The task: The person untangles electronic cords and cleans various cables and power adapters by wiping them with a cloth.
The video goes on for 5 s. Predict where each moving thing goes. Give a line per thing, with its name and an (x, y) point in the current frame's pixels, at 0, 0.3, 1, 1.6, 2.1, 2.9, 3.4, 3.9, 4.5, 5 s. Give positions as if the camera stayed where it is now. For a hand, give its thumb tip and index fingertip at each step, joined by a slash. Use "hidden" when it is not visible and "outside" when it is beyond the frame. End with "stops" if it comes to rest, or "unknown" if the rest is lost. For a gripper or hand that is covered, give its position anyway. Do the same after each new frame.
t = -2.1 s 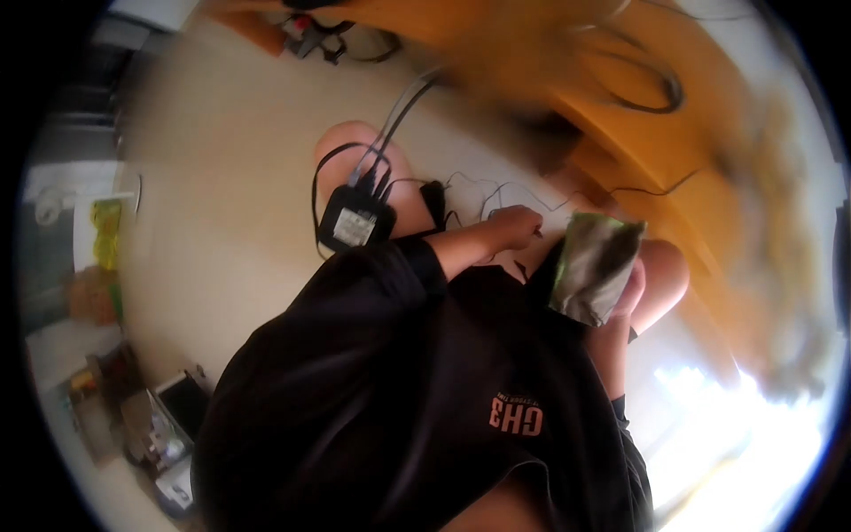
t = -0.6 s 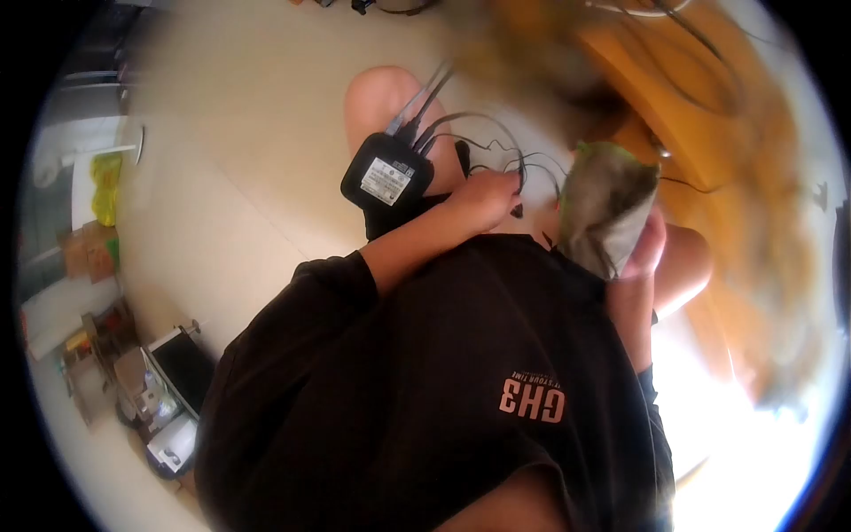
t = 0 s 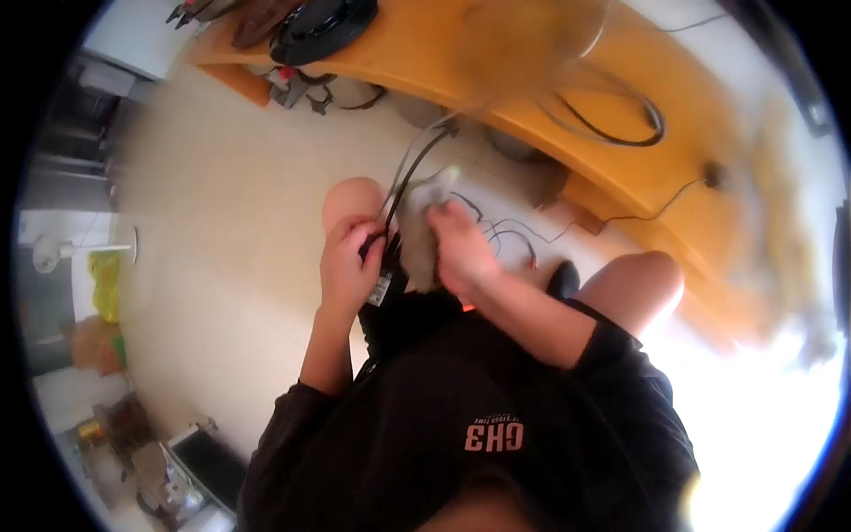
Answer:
gray cloth with green trim: (420, 229) (399, 233) (414, 255) (486, 220) (533, 195) (471, 247) (536, 226) (576, 210) (673, 194) (600, 247)
black set-top box with white label: (376, 277) (381, 275) (392, 301) (411, 320) (417, 326) hidden hidden hidden (416, 327) (460, 333)
thick black cable: (418, 157) (427, 149) (444, 161) (528, 132) (556, 116) (530, 159) (553, 143) (668, 134) (700, 149) (594, 182)
gray cable: (410, 153) (417, 137) (445, 129) (490, 131) (520, 120) (524, 118) (531, 118) (541, 114) (545, 168) (583, 104)
left hand: (378, 240)/(379, 229) (375, 239)/(375, 224) (396, 264)/(391, 256) (429, 285)/(420, 275) (430, 290)/(425, 281) (448, 278)/(441, 274) (424, 294)/(420, 277) (460, 301)/(454, 288) (438, 255)/(446, 231) (569, 103)/(567, 96)
right hand: (430, 209)/(419, 204) (397, 217)/(399, 204) (402, 240)/(410, 225) (486, 198)/(483, 187) (539, 171)/(536, 162) (465, 252)/(466, 228) (541, 212)/(529, 190) (613, 186)/(594, 163) (706, 199)/(706, 182) (601, 259)/(606, 230)

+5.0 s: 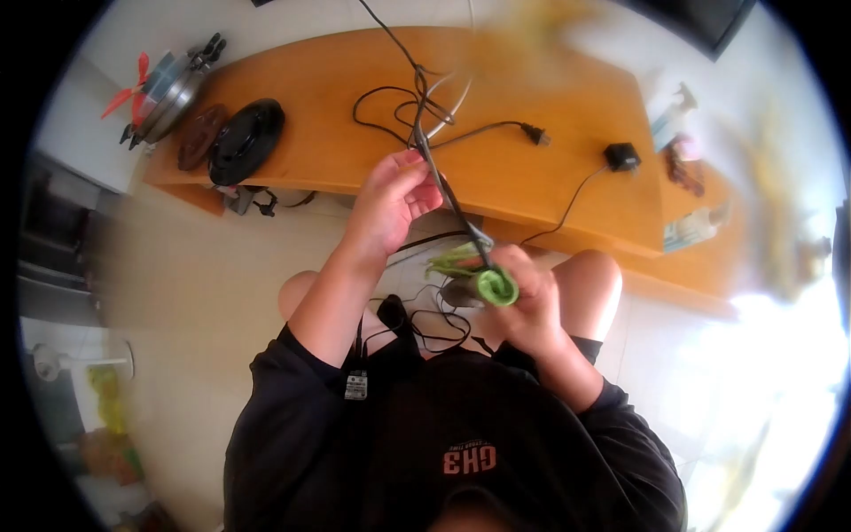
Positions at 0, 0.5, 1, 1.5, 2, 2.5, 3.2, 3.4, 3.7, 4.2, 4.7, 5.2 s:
gray cloth with green trim: (473, 279) (510, 277) (542, 258) (516, 283) (482, 294) (452, 304) (475, 299) (473, 299) (453, 311) (454, 313) (460, 317) (462, 313)
thick black cable: (465, 223) (516, 225) (530, 186) (498, 217) (434, 233) (444, 247) (465, 241) (463, 237) (442, 258) (444, 262) (448, 263) (442, 254)
gray cable: (431, 162) (480, 197) (343, 174) (413, 184) (564, 187) (438, 211) stops
thin black power cord with plug: (391, 109) (391, 109) (391, 109) (391, 109) (391, 109) (387, 105) (344, 139) (330, 132) (324, 33) (648, 146) (497, 132) (481, 138)
left hand: (422, 165)/(427, 157) (462, 189)/(481, 185) (330, 181)/(371, 160) (385, 123)/(428, 78) (595, 269)/(573, 254) (402, 130)/(403, 124) (276, 136)/(273, 137) (170, 125)/(177, 124) unknown
right hand: (481, 289)/(471, 263) (512, 277)/(511, 257) (559, 249)/(562, 229) (522, 283)/(519, 264) (445, 309)/(447, 292) (455, 309)/(451, 298) (476, 301)/(473, 289) (476, 301)/(472, 289) (457, 315)/(454, 304) (457, 319)/(454, 307) (466, 324)/(461, 308) (469, 321)/(461, 305)

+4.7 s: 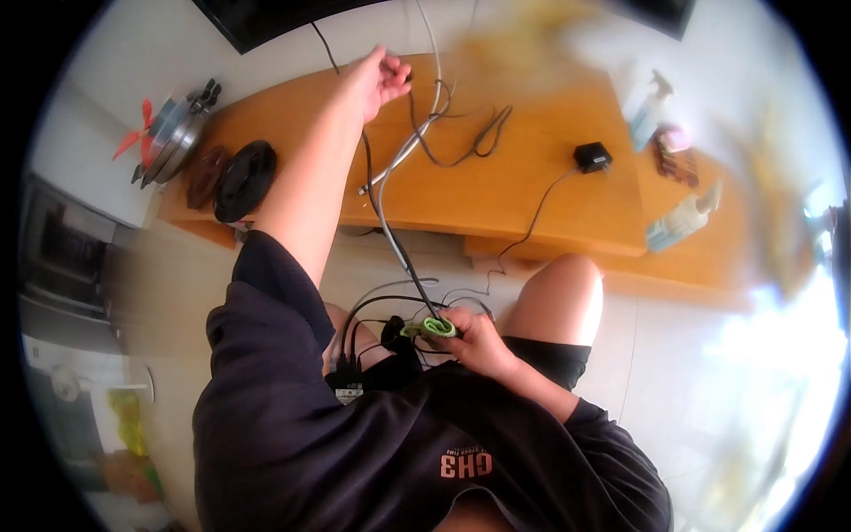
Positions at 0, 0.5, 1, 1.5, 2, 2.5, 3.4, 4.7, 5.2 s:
gray cloth with green trim: (431, 331) (433, 328) (434, 328) (445, 324) (442, 330) (434, 331) (450, 307) (417, 291) (416, 267)
thick black cable: (416, 282) (411, 273) (412, 268) (412, 265) (416, 268) (409, 261) (435, 231) (390, 237) (353, 286)
gray cable: (390, 237) (390, 237) (390, 237) (390, 237) (390, 237) (390, 237) (390, 237) (438, 282) (420, 281)
thin black power cord with plug: (459, 153) (439, 161) (427, 146) (389, 106) (380, 106) (383, 106) (310, 184) stops
left hand: (384, 50)/(396, 63) (481, 141)/(471, 78) (446, 98)/(447, 90) (374, 99)/(366, 84) (338, 78)/(332, 71) (342, 107)/(384, 108) (349, 228)/(352, 212) (438, 343)/(459, 304) (405, 317)/(403, 311)
right hand: (437, 338)/(430, 323) (441, 335)/(431, 320) (446, 333)/(432, 321) (459, 336)/(442, 324) (449, 338)/(433, 329) (440, 342)/(425, 330) (457, 314)/(447, 288) (423, 292)/(418, 275) (416, 264)/(406, 244)

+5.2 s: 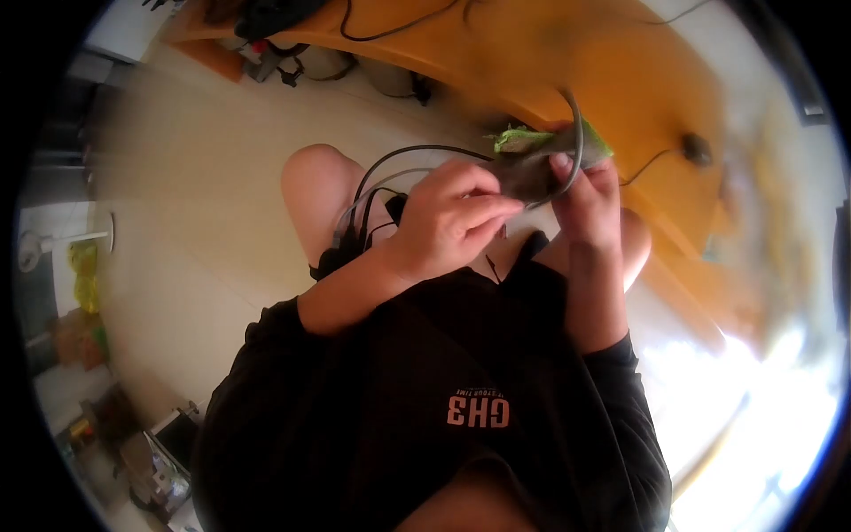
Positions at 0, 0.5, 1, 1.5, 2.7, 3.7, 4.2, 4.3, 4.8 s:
gray cloth with green trim: (545, 160) (519, 167) (461, 136) (346, 79) (476, 93) (392, 105) (468, 12) (465, 14) (437, 36)
thick black cable: (445, 148) (456, 170) (441, 32) (446, 147) (444, 208) (397, 211) (437, 133) (425, 126) (438, 140)
gray cable: (569, 184) (561, 167) (493, 105) (572, 131) (530, 57) stops
left hand: (504, 213)/(515, 207) (448, 146)/(458, 134) (464, 167)/(471, 147) (319, 79)/(371, 63) (433, 252)/(449, 241) (389, 237)/(412, 209) (408, 241)/(424, 256) (404, 224)/(428, 233) (425, 213)/(439, 231)
right hand: (551, 157)/(543, 128) (553, 147)/(526, 110) (485, 101)/(466, 99) (558, 136)/(552, 115) (506, 62)/(471, 68) (415, 64)/(386, 79) outside outside outside/(432, 13)

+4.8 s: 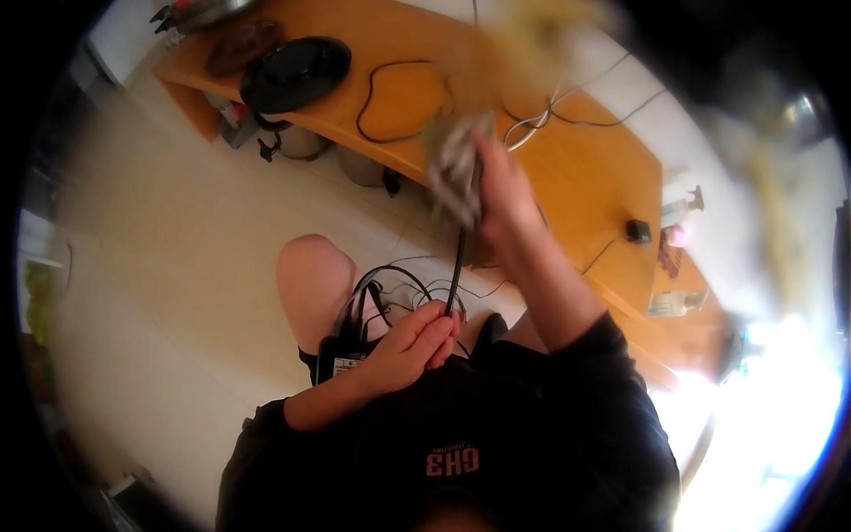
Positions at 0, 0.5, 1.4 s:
gray cloth with green trim: (456, 166) (431, 237) (495, 143)
thick black cable: (459, 263) (457, 137) (493, 245)
left hand: (448, 322)/(456, 334) (461, 310)/(472, 318) (487, 314)/(489, 327)
right hand: (480, 134)/(452, 142) (451, 222)/(430, 226) (522, 114)/(499, 116)

